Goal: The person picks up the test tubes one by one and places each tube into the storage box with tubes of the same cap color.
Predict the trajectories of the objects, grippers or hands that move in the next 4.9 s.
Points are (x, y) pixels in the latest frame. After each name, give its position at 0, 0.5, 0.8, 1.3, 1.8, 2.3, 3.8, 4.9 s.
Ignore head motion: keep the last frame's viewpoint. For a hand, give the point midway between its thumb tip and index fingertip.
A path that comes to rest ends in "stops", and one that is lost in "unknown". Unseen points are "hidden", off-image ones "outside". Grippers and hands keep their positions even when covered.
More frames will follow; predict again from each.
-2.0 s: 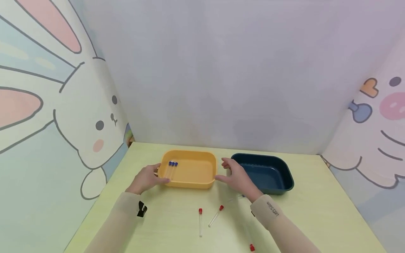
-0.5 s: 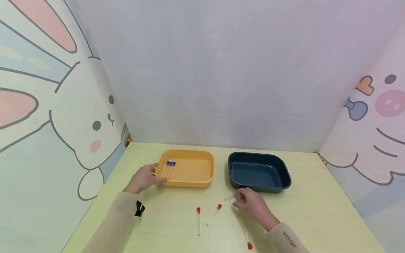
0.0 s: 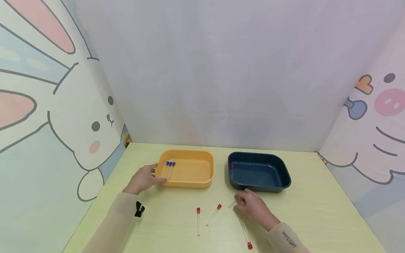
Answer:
blue-capped test tube: (235, 202) (238, 205) (238, 204) (237, 204) (234, 205) (229, 201) (206, 163) (189, 160)
right hand: (235, 207) (236, 208) (238, 207) (238, 208) (234, 209) (228, 204) (205, 165) (186, 162)

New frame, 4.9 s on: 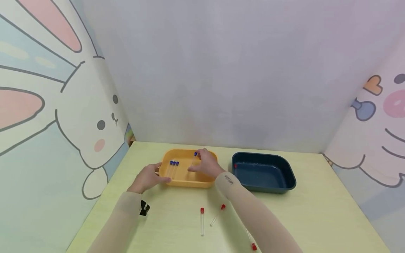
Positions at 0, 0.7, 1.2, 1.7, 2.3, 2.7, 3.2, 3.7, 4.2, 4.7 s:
blue-capped test tube: (194, 160) (185, 163) (182, 167) (179, 169) stops
left hand: (164, 173) (165, 173) (165, 173) (165, 173) (165, 173) (164, 173) (165, 173) (165, 173) (165, 172) (174, 170)
right hand: (191, 162) (181, 166) (178, 170) (176, 171) (180, 170) (185, 166) (196, 162) (211, 157) (226, 157) (236, 158)

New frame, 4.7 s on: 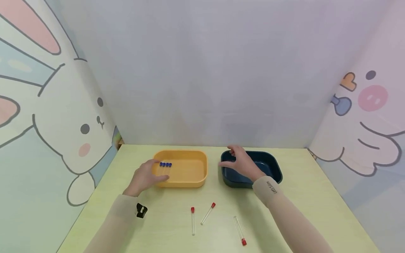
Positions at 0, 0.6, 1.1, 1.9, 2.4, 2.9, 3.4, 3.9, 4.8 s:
red-capped test tube: (208, 214) (208, 214) (208, 214) (208, 214) (208, 214) (209, 213) (209, 214) (212, 217) (219, 207)
left hand: (162, 171) (177, 174) (190, 181) (208, 204) (210, 215) (211, 219) (211, 220) (213, 222) (222, 211)
right hand: (224, 156) (239, 159) (255, 161) (278, 162) stops

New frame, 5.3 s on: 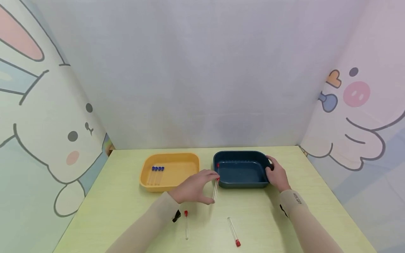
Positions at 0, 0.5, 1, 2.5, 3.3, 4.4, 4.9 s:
red-capped test tube: (216, 190) (219, 176) (222, 170) (225, 170) (223, 171) stops
left hand: (218, 192) (222, 178) (225, 172) stops

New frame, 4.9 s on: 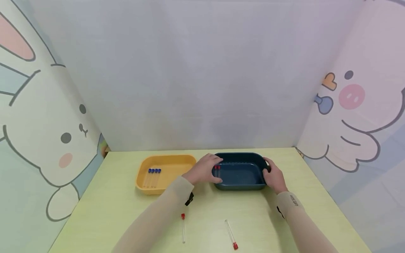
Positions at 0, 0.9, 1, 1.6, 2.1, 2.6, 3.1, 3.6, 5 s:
red-capped test tube: (184, 228) (184, 228) (184, 228) (184, 228) (184, 228) (184, 228) (184, 228) (184, 228) (205, 201)
left hand: (223, 172) (213, 183) (211, 185) (199, 195) (194, 204) (190, 219) (189, 228) (188, 233) (208, 204)

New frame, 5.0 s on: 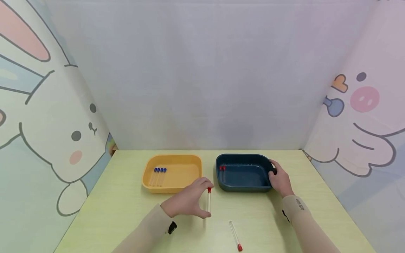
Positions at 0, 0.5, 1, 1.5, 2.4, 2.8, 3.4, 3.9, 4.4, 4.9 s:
red-capped test tube: (209, 201) (215, 191) (224, 180) (224, 171) (228, 169) (230, 170) (230, 172) (230, 173) stops
left hand: (213, 204) (219, 193) (228, 182) (229, 173) (232, 170) stops

